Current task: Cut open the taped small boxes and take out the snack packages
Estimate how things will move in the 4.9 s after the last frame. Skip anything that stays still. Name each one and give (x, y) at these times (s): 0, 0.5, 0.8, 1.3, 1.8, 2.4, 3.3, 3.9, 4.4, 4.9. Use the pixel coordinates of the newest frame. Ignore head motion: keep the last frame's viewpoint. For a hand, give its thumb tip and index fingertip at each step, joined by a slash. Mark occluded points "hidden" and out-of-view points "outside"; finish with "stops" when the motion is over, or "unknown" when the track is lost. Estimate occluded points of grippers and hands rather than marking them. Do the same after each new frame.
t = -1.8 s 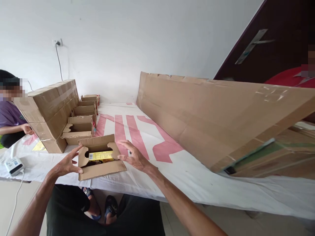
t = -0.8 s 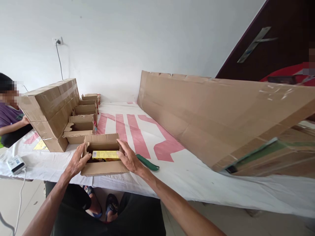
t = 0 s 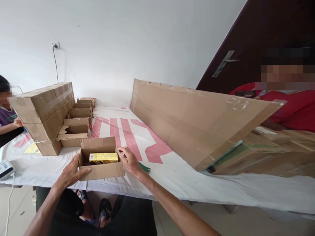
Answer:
small cardboard box with cut flaps: (101, 159) (100, 161) (100, 161) (106, 164) stops
yellow snack box: (104, 158) (98, 159) (99, 159) (104, 149) (103, 145) (99, 138) (94, 128) (95, 127) (95, 125) (97, 125)
left hand: (89, 166)/(83, 153) (89, 168)/(83, 151) (89, 167)/(84, 150) (90, 154)/(87, 142) (86, 149)/(82, 144) (89, 151)/(87, 144) (90, 138)/(88, 134) (90, 138)/(88, 134) (90, 136)/(87, 133) (90, 136)/(88, 129)
right hand: (119, 152)/(115, 151) (109, 162)/(110, 158) (107, 161)/(109, 157) (103, 147)/(98, 140) (104, 142)/(102, 134) (98, 141)/(94, 131) (96, 133)/(95, 126) (95, 130)/(93, 126) unknown

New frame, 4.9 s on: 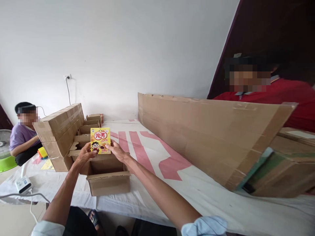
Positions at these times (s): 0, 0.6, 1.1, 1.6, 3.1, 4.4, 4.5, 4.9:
small cardboard box with cut flaps: (109, 178) (112, 181) (115, 177) stops
yellow snack box: (100, 141) (126, 130) (142, 138) (139, 148) (134, 149) (89, 155) stops
open cardboard box with notched flap: (80, 147) (80, 147) (89, 144) hidden (88, 145) (89, 142) stops
left hand: (98, 151)/(97, 144) (107, 204)/(109, 193) (83, 155)/(80, 158) unknown

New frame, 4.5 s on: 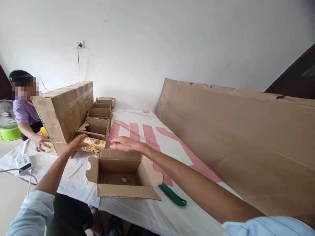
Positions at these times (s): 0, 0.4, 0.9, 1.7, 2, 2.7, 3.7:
small cardboard box with cut flaps: (123, 176) (123, 176) (123, 176) (110, 164) (106, 162) (112, 163) (129, 168)
green utility knife: (172, 195) (172, 195) (172, 195) (172, 195) (159, 180) (181, 205) (181, 205)
right hand: (111, 147)/(113, 149) (123, 154)/(121, 152) (133, 156)/(137, 159) (134, 147)/(132, 146) (156, 175)/(158, 174) (125, 181)/(134, 151) (146, 163)/(140, 160)

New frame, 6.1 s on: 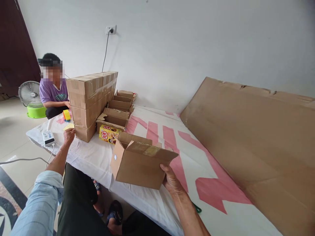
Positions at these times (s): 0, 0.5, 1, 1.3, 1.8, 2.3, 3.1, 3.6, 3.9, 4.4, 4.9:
small cardboard box with cut flaps: (140, 162) (142, 162) (144, 162) (144, 161) (147, 163) (149, 164) (152, 165) stops
right hand: (159, 163)/(155, 155) (162, 163)/(157, 157) (164, 165)/(159, 159) (165, 166)/(160, 159) (166, 168)/(162, 161) (168, 169)/(164, 164) (172, 167)/(164, 160) stops

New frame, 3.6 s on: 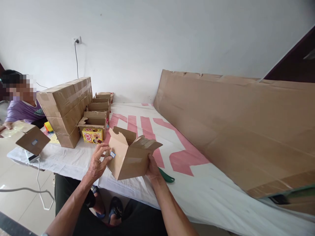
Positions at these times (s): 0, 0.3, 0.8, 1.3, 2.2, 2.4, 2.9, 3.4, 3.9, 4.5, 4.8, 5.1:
small cardboard box with cut flaps: (130, 155) (131, 155) (130, 155) (130, 154) (101, 145) (98, 143) (98, 143) (97, 142) (87, 139) (92, 131) (93, 126) (94, 124)
green utility knife: (167, 176) (167, 176) (167, 176) (167, 176) (167, 176) (167, 176) (167, 176) (167, 176) (167, 176) (156, 158) (158, 155) (158, 156)
small taped cardboard box: (30, 138) (30, 138) (30, 138) (30, 138) (30, 138) (30, 138) (62, 152) (59, 153) stops
open cardboard box with notched flap: (94, 121) (94, 121) (94, 121) (94, 121) (94, 121) (94, 121) (94, 121) (94, 121) (94, 121) (98, 113) (100, 108) (101, 106)
left hand: (111, 156)/(112, 152) (111, 156)/(112, 155) (112, 156)/(113, 155) (111, 155)/(112, 154) (87, 163)/(86, 154) (81, 161)/(79, 156) (69, 161)/(64, 153) (84, 151)/(82, 153) (99, 151)/(83, 143) (101, 142)/(85, 135) (102, 135)/(87, 130) (103, 132)/(88, 127)
right hand: (147, 153)/(142, 149) (147, 152)/(142, 149) (147, 152)/(142, 148) (147, 152)/(142, 150) (113, 158)/(117, 138) (110, 156)/(115, 136) unknown

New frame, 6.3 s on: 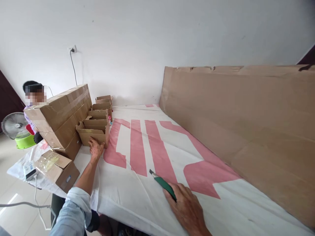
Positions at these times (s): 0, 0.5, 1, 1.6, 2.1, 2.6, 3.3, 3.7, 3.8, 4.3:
small cardboard box with cut flaps: (94, 132) (90, 138) stops
green utility knife: (165, 185) (164, 186) (163, 186) (163, 187) (163, 187) (159, 182) (166, 198) (166, 198) (166, 198) (162, 190)
small taped cardboard box: (57, 170) (57, 170) (58, 172) (93, 182) (95, 182) (93, 176) (97, 177) (98, 178) stops
open cardboard box with notched flap: (98, 116) (93, 120) stops
left hand: (103, 143)/(90, 138) (89, 154)/(90, 150) (48, 158)/(46, 163) (71, 178)/(73, 170) (69, 178)/(74, 170) (71, 171)/(73, 166) (74, 171)/(74, 169) (73, 174)/(76, 168) stops
right hand: (166, 189)/(166, 186) (166, 189)/(166, 189) (165, 189)/(165, 185) (165, 191)/(168, 192) (165, 191)/(169, 194) (156, 182)/(156, 175) (113, 186)/(115, 166) (115, 185)/(117, 165) (115, 185)/(116, 165) (163, 194)/(163, 188)

